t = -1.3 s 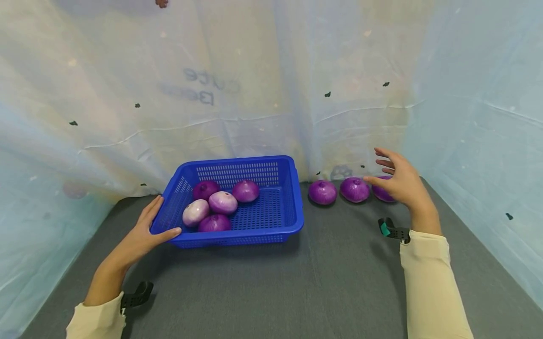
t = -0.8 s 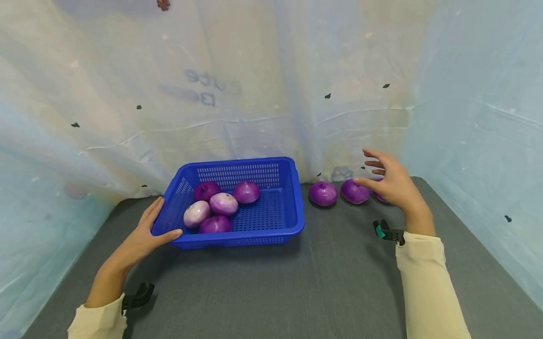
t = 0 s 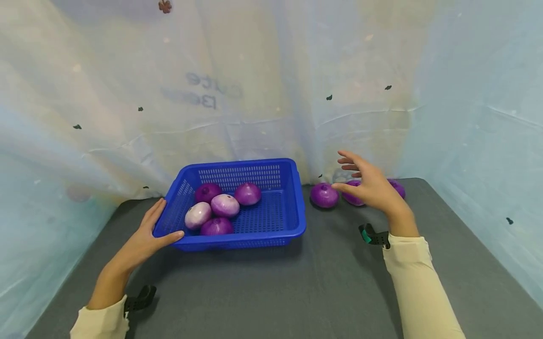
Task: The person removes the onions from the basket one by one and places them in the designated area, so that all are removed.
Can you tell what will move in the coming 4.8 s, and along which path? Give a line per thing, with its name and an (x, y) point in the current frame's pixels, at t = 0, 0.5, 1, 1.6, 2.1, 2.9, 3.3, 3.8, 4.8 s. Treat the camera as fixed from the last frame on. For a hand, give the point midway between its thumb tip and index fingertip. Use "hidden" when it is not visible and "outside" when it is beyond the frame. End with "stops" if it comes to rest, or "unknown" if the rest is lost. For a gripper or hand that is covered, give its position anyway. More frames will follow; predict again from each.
purple onion: (248, 194) (248, 194) (248, 194) (248, 194) (248, 194) (249, 199) (249, 217) (253, 223) (245, 198)
right hand: (332, 170) (317, 175) (282, 181) (259, 195) (247, 191) (248, 203) (247, 217) (249, 225) (242, 200)

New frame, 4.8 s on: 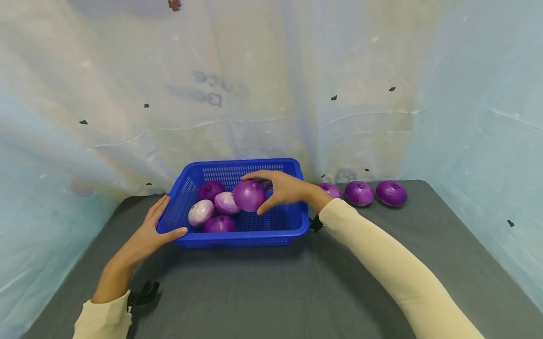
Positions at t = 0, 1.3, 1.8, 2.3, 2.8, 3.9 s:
purple onion: (249, 196) (302, 218) (310, 222) (315, 219) (328, 212) (344, 207)
right hand: (245, 198) (299, 218) (305, 223) (312, 219) (325, 212) (340, 208)

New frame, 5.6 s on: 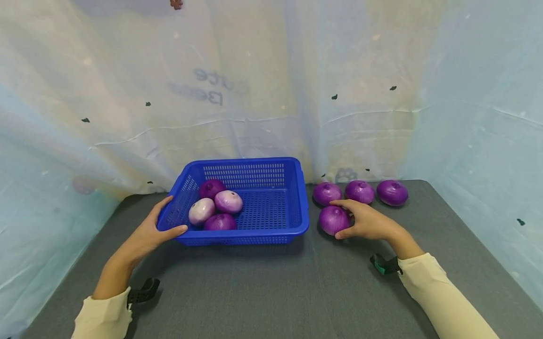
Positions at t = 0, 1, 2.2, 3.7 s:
right hand: (330, 220) (333, 218) (328, 208) unknown

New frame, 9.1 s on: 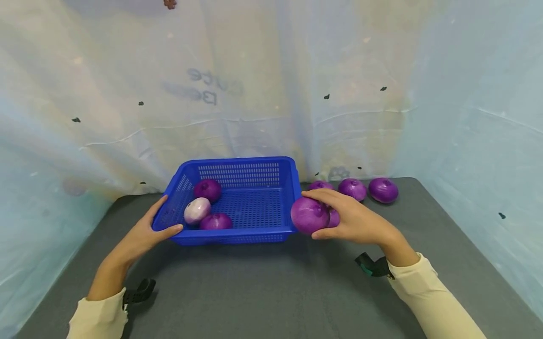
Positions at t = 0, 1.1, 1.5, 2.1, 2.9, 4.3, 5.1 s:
purple onion with pale patch: (310, 216) (346, 197) (354, 194) (357, 197) (360, 206) (364, 214) (365, 215)
right hand: (303, 216) (340, 196) (348, 192) (353, 195) (355, 203) (359, 208) (349, 194)

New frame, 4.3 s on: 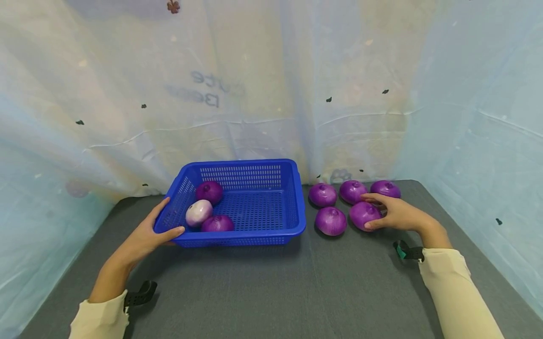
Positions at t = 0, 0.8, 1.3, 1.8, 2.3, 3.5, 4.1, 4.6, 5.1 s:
dark purple onion: (218, 224) (218, 224) (218, 224) (218, 224) (218, 224) (222, 226) (228, 213) (246, 205) (265, 211)
right hand: (360, 211) (350, 196) (292, 197) (234, 207) (214, 217) (222, 225) (221, 214) (238, 205) (258, 211)

